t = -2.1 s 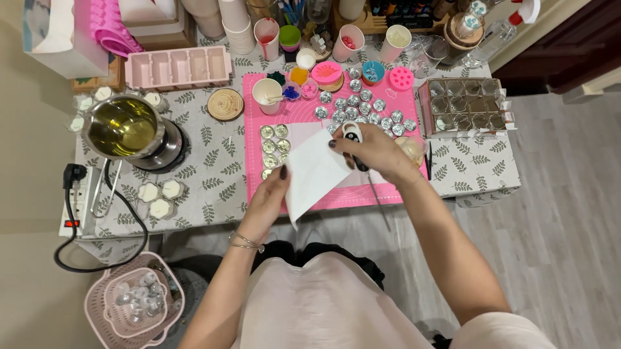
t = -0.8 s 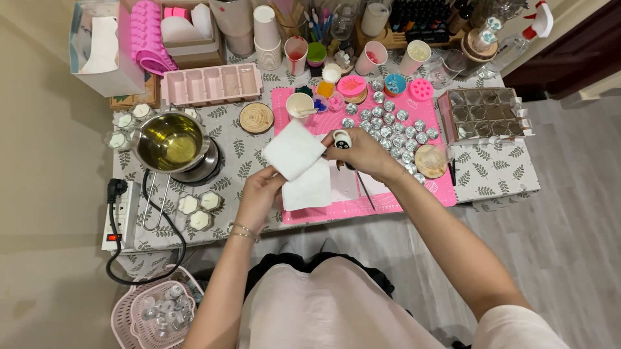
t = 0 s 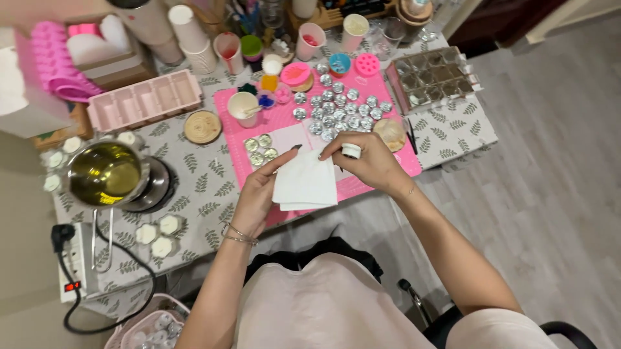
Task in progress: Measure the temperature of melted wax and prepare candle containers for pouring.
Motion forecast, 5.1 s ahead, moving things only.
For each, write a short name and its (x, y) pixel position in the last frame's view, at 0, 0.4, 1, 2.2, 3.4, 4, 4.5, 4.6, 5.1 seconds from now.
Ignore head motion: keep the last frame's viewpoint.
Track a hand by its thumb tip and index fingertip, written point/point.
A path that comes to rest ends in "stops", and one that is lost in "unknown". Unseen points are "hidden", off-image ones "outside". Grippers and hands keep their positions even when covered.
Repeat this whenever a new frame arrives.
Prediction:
white paper tissue: (306, 181) (389, 168) (426, 142) (428, 121) stops
digital probe thermometer: (350, 151) (442, 152) (451, 131) (328, 136) (313, 118) (348, 93) (375, 96) (379, 96) (383, 93)
left hand: (286, 174)/(297, 159) (369, 161)/(377, 149) (439, 179)/(433, 165) (210, 162)/(204, 162) (208, 169)/(197, 162) (234, 175)/(236, 168) (275, 157)/(270, 143) (276, 157)/(271, 142) (287, 155)/(283, 136)
right hand: (334, 160)/(324, 159) (423, 159)/(409, 157) (438, 142)/(430, 136) (341, 123)/(333, 134) (328, 109)/(320, 117) (359, 85)/(350, 98) (385, 82)/(376, 101) stops

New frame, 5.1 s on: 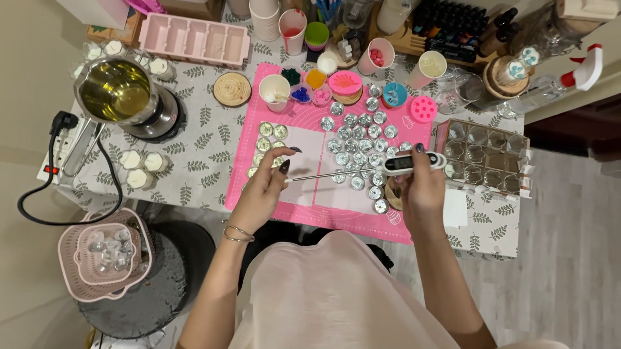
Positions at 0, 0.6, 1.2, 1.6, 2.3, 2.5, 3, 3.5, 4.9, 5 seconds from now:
digital probe thermometer: (400, 164) outside outside outside outside outside hidden hidden hidden hidden
small clear glass jar: (421, 190) (421, 190) (421, 190) (421, 190) (421, 190) (421, 190) (421, 190) (421, 190) (406, 186) (406, 187)
left hand: (282, 171)/(289, 151) (293, 107)/(300, 90) (278, 76)/(281, 63) (270, 86)/(265, 71) (241, 62)/(234, 44) (164, 75)/(149, 56) outside (76, 146)/(41, 121) (233, 129)/(217, 98) (230, 131)/(214, 100)
right hand: (419, 150)/(399, 160) (394, 13)/outside outside outside (325, 16)/outside (232, 167)/(220, 127) (134, 261)/(122, 227) (296, 189)/(304, 183) (392, 199)/(414, 176) (390, 198)/(418, 175)

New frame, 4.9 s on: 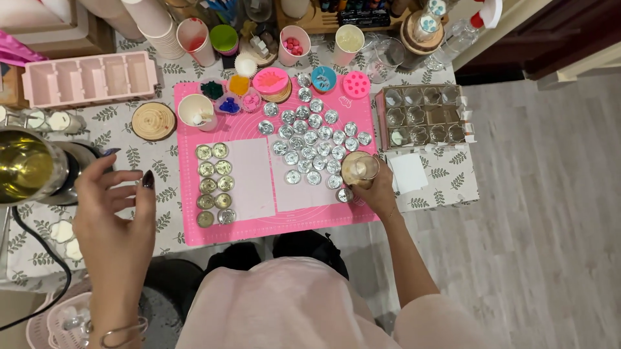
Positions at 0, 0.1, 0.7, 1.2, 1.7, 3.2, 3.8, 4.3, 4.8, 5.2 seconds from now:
steel wax melting pot: (19, 166) (19, 166) (19, 166) (19, 166) (19, 166) outside (48, 152) (308, 148) (372, 153) (377, 153)
small clear glass jar: (364, 169) (365, 169) (370, 167) (374, 168) (375, 174) stops
left hand: (147, 186)/(113, 160) (145, 189)/(111, 164) (71, 231)/(29, 224) (44, 262)/outside (48, 243)/outside (37, 212)/(32, 228) (76, 237)/(62, 260) (286, 216)/(277, 231) (345, 206)/(332, 220) (350, 203)/(341, 216)
right hand: (354, 186)/(369, 158) (352, 184)/(372, 155) (354, 184)/(380, 150) (364, 177)/(383, 157) (365, 195)/(383, 192) (254, 228)/(268, 216) (313, 246)/(307, 241) (387, 274)/(380, 266) (401, 286)/(391, 281) (403, 290)/(392, 285)

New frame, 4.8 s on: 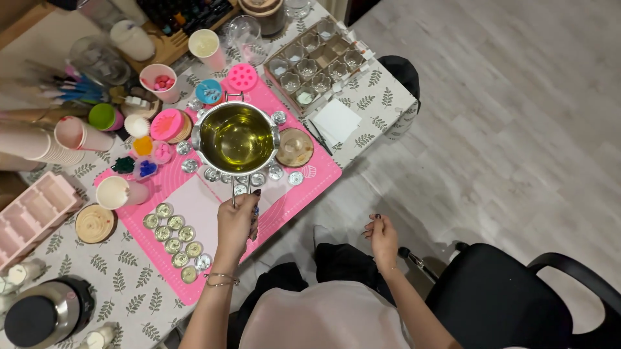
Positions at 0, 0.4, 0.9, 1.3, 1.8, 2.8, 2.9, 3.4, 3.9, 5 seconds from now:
steel wax melting pot: (237, 139) (243, 134) (255, 131) stops
left hand: (256, 194)/(253, 213) (262, 189)/(261, 204) (266, 187)/(266, 205) (266, 188)/(265, 206) (264, 188)/(261, 206) (263, 185)/(263, 202) stops
right hand: (377, 217)/(369, 218) (381, 219)/(372, 221) (381, 222)/(370, 224) (382, 223)/(371, 226) (382, 226)/(371, 229) (377, 222)/(367, 224) (377, 221)/(367, 223) (369, 184)/(369, 183) (343, 121)/(355, 103) (351, 127)/(348, 118)

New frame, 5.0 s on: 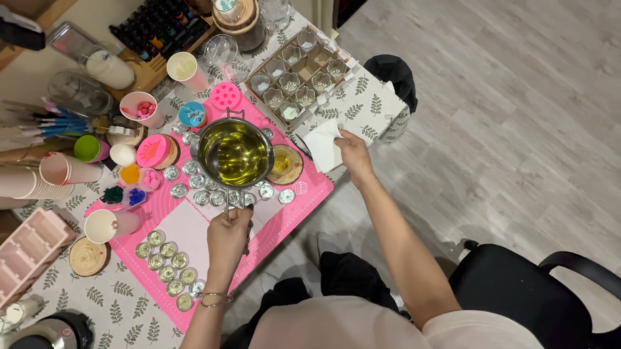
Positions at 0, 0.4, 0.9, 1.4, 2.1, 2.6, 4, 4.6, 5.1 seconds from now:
white paper tissue: (324, 145) (332, 146) (275, 161) (208, 192) (83, 344) outside (157, 283) (316, 138) (308, 146)
steel wax melting pot: (235, 153) (235, 154) (221, 158) (149, 210) outside outside outside stops
left hand: (248, 210)/(248, 229) (249, 210)/(248, 230) (234, 219)/(234, 236) (179, 268)/(184, 290) outside outside outside outside (84, 340)/outside
right hand: (338, 141)/(335, 132) (342, 141)/(342, 134) (279, 147)/(270, 147) (214, 171)/(205, 176) (79, 313)/(85, 315) (107, 311)/(106, 315) (198, 249)/(187, 248) (337, 128)/(331, 125) (331, 126)/(330, 121)

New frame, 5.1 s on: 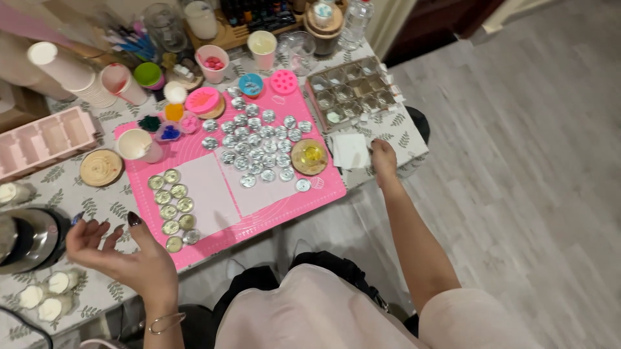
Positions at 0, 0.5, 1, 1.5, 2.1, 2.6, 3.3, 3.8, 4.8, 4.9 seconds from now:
left hand: (137, 225)/(90, 222) (212, 184)/(181, 168) (190, 209)/(163, 191) (165, 228)/(123, 209) (182, 222)/(150, 200) (196, 228)/(165, 205) (433, 256)/(437, 230) (408, 251)/(398, 233) (129, 302)/(93, 289) (101, 290)/(61, 277)
right hand: (375, 144)/(374, 140) (426, 234)/(416, 229) (440, 291)/(430, 285) (379, 235)/(371, 233) (394, 270)/(386, 266) (408, 287)/(399, 282) outside (507, 344)/(521, 334) unknown

